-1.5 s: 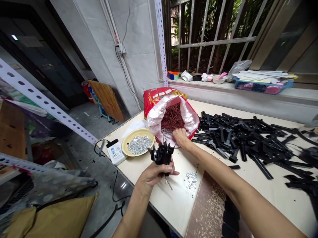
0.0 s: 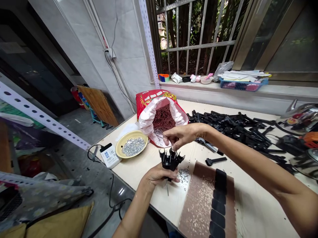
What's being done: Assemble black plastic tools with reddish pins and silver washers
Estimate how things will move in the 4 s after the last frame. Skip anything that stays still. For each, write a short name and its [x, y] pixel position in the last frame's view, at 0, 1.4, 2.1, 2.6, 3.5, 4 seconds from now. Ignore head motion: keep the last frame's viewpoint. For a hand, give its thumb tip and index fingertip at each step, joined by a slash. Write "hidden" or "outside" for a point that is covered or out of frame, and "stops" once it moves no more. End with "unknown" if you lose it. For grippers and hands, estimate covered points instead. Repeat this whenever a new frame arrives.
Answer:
bundle of black plastic tools: [170, 163] [174, 138] [174, 138] [182, 141] [227, 153] [223, 157]
black plastic handle: [216, 161] [216, 161] [216, 161] [204, 141] hidden hidden
left hand: [177, 177]/[178, 171] [176, 140]/[173, 137] [186, 145]/[181, 141] [194, 144]/[190, 141] [229, 157]/[236, 143] [235, 193]/[256, 181]
right hand: [174, 152]/[169, 148] [176, 132]/[174, 133] [188, 138]/[182, 134] [206, 146]/[201, 138] [258, 142]/[247, 147] unknown

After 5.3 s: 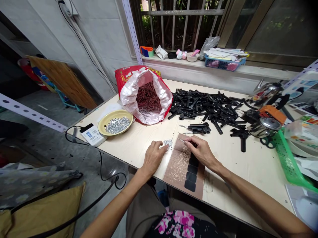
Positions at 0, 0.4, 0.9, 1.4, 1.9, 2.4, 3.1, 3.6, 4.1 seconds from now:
black plastic tool with pin: [194, 144] [196, 143] [200, 143] [200, 142] [199, 144] [198, 143] [206, 146] [210, 142] [210, 144]
left hand: [164, 149]/[166, 147] [169, 147]/[173, 141] [173, 147]/[175, 145] [170, 145]/[171, 144] [169, 140]/[169, 142] [171, 136]/[170, 136] [177, 138]/[176, 136] stops
right hand: [187, 142]/[183, 143] [189, 142]/[185, 142] [191, 142]/[187, 142] [190, 142]/[186, 141] [187, 142]/[182, 141] [178, 141]/[174, 138] [182, 141]/[180, 140] stops

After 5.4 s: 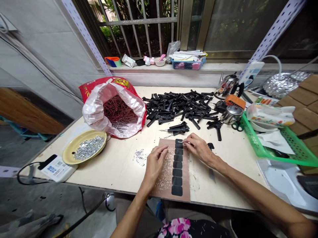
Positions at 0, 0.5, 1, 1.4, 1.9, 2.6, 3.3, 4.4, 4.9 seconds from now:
black plastic tool with pin: [202, 145] [202, 169] [215, 163] [225, 157] [227, 159] [231, 162] stops
black plastic tool with pin: hidden hidden hidden hidden hidden [179, 136] [174, 143] [179, 144] [179, 147]
left hand: [167, 151]/[169, 146] [167, 159]/[166, 148] [168, 159]/[167, 148] [166, 160]/[166, 148] [141, 153]/[142, 148] [141, 151]/[143, 152] [145, 143]/[145, 144] [152, 144]/[150, 142] [152, 144]/[153, 143]
right hand: [185, 144]/[182, 144] [185, 164]/[183, 166] unknown

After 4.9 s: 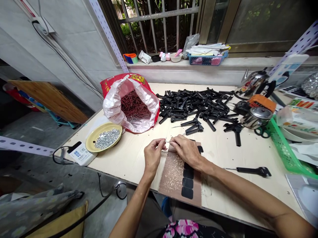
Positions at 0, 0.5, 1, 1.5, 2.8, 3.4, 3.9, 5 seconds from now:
black plastic tool with pin: [192, 147] [194, 146] [194, 148] [195, 148] [213, 166] [241, 162] hidden [236, 151]
left hand: [165, 141]/[165, 140] [167, 141]/[167, 141] [168, 142]/[169, 142] [171, 142]/[170, 142] [177, 155]/[177, 144] [176, 155]/[176, 144] [144, 149]/[146, 146] [154, 142]/[155, 142]
right hand: [172, 143]/[171, 143] [173, 144]/[174, 144] [173, 145]/[173, 144] [176, 144]/[175, 145] [195, 160]/[194, 162] [220, 157]/[219, 158] [179, 128]/[178, 128] [163, 144]/[158, 142]

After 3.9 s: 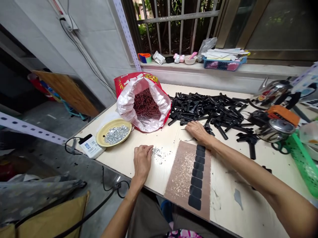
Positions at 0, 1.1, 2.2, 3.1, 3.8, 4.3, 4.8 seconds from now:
black plastic tool with pin: hidden [192, 149] [206, 152] [207, 156] [212, 159] [228, 164] [233, 169]
left hand: [153, 148]/[154, 146] [166, 143]/[165, 143] [175, 146]/[173, 146] [177, 149]/[176, 151] [182, 150]/[180, 155] [188, 152]/[188, 156] [187, 161]/[188, 150]
right hand: [189, 131]/[188, 131] [174, 147]/[169, 143] [182, 148]/[180, 148] [183, 151]/[182, 152] [188, 153]/[186, 153] [199, 156]/[197, 156] unknown

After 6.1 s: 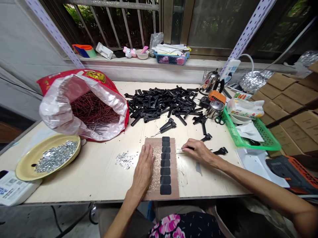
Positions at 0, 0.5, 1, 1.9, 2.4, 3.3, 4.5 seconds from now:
black plastic tool with pin: [197, 150] hidden hidden [217, 150] stops
black plastic tool with pin: hidden [165, 130] [163, 126] [156, 156] [168, 152] [171, 154] [188, 142]
left hand: [153, 158]/[153, 147] [139, 158]/[140, 149] [111, 164]/[115, 160] [119, 164]/[122, 163] [134, 157]/[136, 156] [141, 155]/[143, 154] [153, 160]/[153, 148]
right hand: [185, 149]/[183, 150] [162, 133]/[163, 134] [159, 129]/[158, 129] [140, 160]/[135, 158] [146, 156]/[145, 155] [150, 155]/[152, 157] [171, 149]/[171, 155]

